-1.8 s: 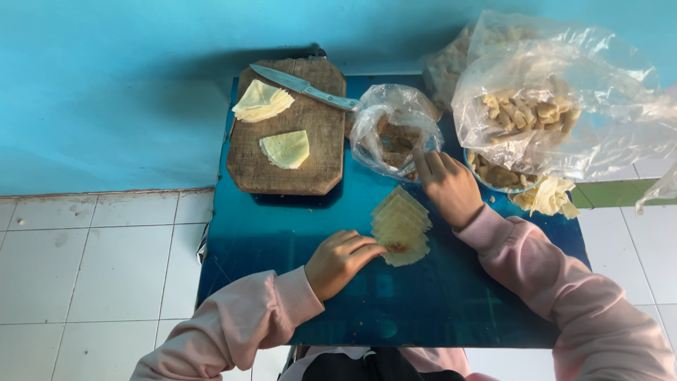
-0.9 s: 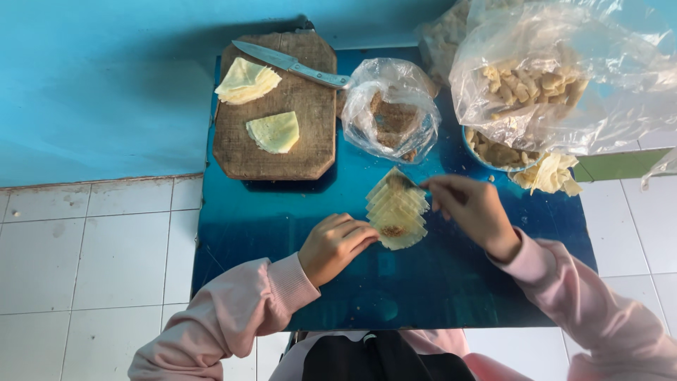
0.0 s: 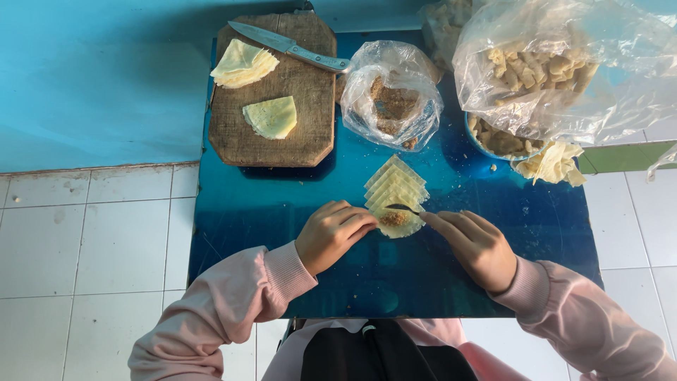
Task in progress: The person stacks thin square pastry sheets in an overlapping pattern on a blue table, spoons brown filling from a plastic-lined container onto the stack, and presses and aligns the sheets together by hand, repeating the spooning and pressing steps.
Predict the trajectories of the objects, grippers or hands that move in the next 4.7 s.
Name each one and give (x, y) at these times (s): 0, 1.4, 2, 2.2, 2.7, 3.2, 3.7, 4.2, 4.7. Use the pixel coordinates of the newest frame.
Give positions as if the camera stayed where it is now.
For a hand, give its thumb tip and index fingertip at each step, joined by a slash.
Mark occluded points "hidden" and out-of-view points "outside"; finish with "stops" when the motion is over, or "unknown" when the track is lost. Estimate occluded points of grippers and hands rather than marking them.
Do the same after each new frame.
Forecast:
small metal spoon: (408, 210) (398, 117) stops
left hand: (374, 229)/(372, 222) (388, 225)/(393, 211) (380, 232)/(387, 220) (379, 234)/(388, 221) (378, 233)/(388, 219) (376, 229)/(375, 218) (369, 243)/(372, 222) (369, 231)/(384, 216) (373, 236)/(386, 219)
right hand: (448, 232)/(427, 212) (427, 227)/(424, 217) (412, 220)/(410, 208) (407, 223)/(405, 213) (410, 230)/(402, 217) (416, 234)/(398, 218) stops

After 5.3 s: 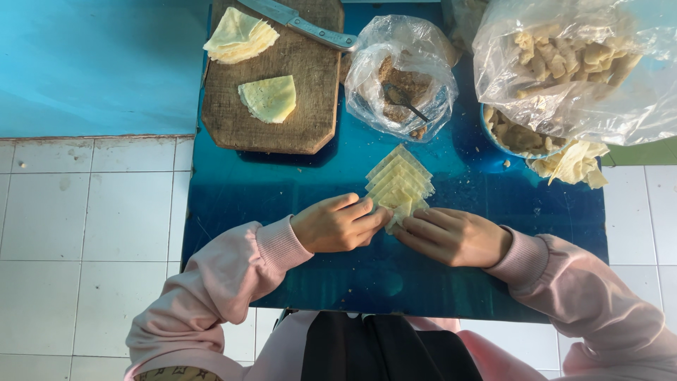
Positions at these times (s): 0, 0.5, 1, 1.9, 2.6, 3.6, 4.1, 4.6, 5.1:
left hand: (375, 230)/(382, 213) (389, 237)/(380, 217) (386, 219)/(384, 214) (384, 218)/(385, 212) (376, 221)/(383, 213) (380, 221)/(384, 213) (386, 209)/(383, 205) stops
right hand: (423, 237)/(401, 227) (409, 227)/(405, 216) (409, 221)/(404, 213) (410, 222)/(402, 213) (417, 229)/(401, 213) (414, 225)/(406, 210) (409, 210)/(407, 200) (411, 210)/(405, 202) (414, 219)/(400, 206)

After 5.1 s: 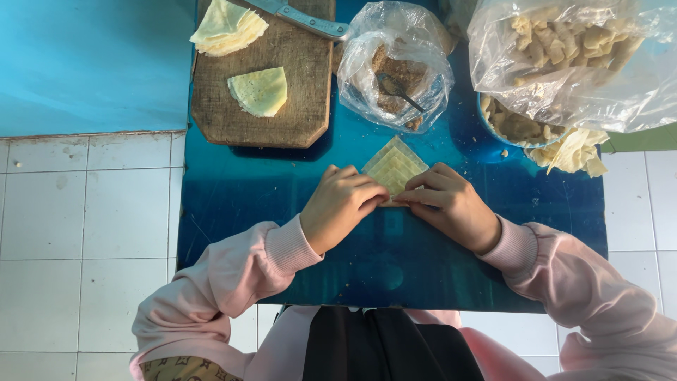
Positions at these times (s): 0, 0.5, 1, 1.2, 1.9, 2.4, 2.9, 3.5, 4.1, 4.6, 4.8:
left hand: (381, 203)/(383, 198) (369, 202)/(383, 199) (367, 202)/(381, 200) (369, 201)/(382, 202) (367, 201)/(381, 202) (366, 202)/(381, 201) (366, 202)/(381, 201) (367, 202)/(380, 201) (384, 211)/(381, 202) (384, 211)/(382, 203) (384, 204)/(380, 200)
right hand: (412, 211)/(398, 197) (391, 208)/(401, 196) (379, 207)/(399, 197) (389, 213)/(400, 195) (377, 212)/(398, 196) (393, 213)/(397, 195) (400, 216)/(396, 195) (378, 215)/(395, 195) (406, 211)/(399, 197) (408, 210)/(401, 199) (402, 211)/(402, 196)

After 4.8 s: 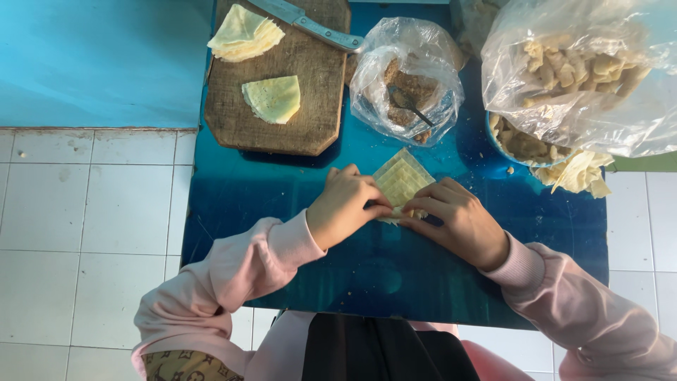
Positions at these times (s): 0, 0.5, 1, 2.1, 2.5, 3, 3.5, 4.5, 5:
thin yellow pastry sheet: (398, 208) (397, 204) (398, 201) (396, 198) (395, 198) (395, 195) (396, 189) (400, 181) (397, 177)
left hand: (389, 215)/(385, 211) (388, 209)/(380, 202) (392, 212)/(386, 205) (391, 206)/(378, 197) (391, 208)/(388, 200) (390, 211)/(386, 201) (392, 207)/(388, 192) (388, 205)/(389, 182) (380, 204)/(384, 180)
right hand: (407, 224)/(408, 209) (406, 208)/(409, 203) (404, 206)/(412, 192) (408, 204)/(404, 193) (407, 212)/(400, 198) (407, 208)/(403, 194) (401, 206)/(404, 193) (412, 200)/(403, 186) (414, 192)/(404, 178)

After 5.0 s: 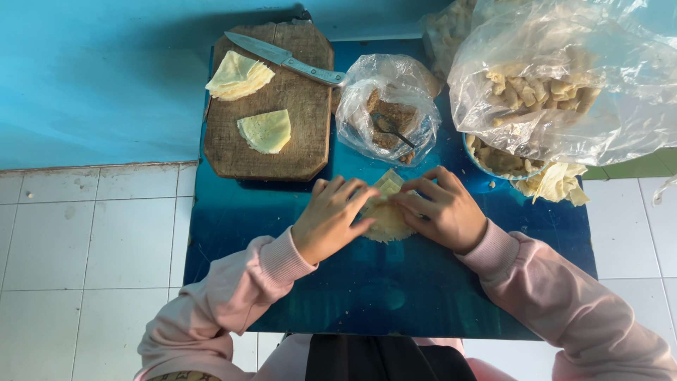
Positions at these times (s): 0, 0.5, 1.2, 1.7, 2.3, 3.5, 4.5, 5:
thin yellow pastry sheet: (386, 197) (392, 189) (532, 146) (581, 25) hidden hidden hidden hidden
left hand: (373, 224)/(375, 200) (362, 236)/(362, 226) (366, 229)/(362, 224) (360, 225)/(362, 212) (349, 233)/(362, 216) (370, 230)/(369, 225) stops
right hand: (404, 211)/(393, 197) (398, 197)/(395, 182) (500, 148)/(501, 131) (550, 29)/(553, 12) (517, 67)/(527, 55) (459, 164)/(466, 151) (414, 134)/(405, 105) (403, 135)/(401, 118)

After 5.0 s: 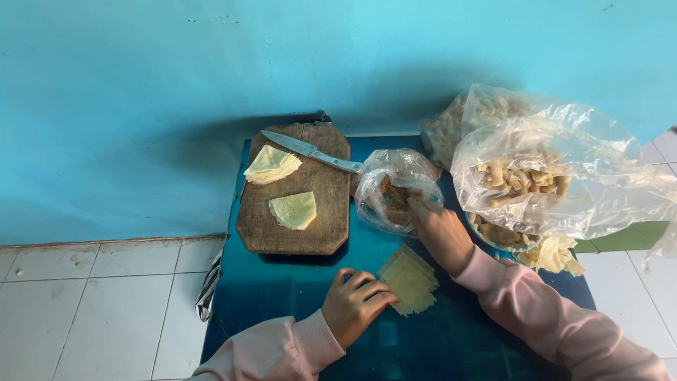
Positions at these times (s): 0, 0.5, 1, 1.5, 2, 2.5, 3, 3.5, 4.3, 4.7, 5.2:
small metal spoon: hidden (402, 200) (415, 210) (438, 280) (423, 297) (420, 297) (423, 291) (413, 214) (405, 212) stops
right hand: (413, 216)/(410, 201) (407, 213)/(401, 201) (429, 223)/(423, 212) (458, 293)/(444, 279) (446, 314)/(433, 297) (452, 317)/(433, 294) (449, 305)/(436, 290) (427, 227)/(422, 214) (437, 307)/(429, 291) (439, 308)/(432, 298) (431, 307)/(420, 293)

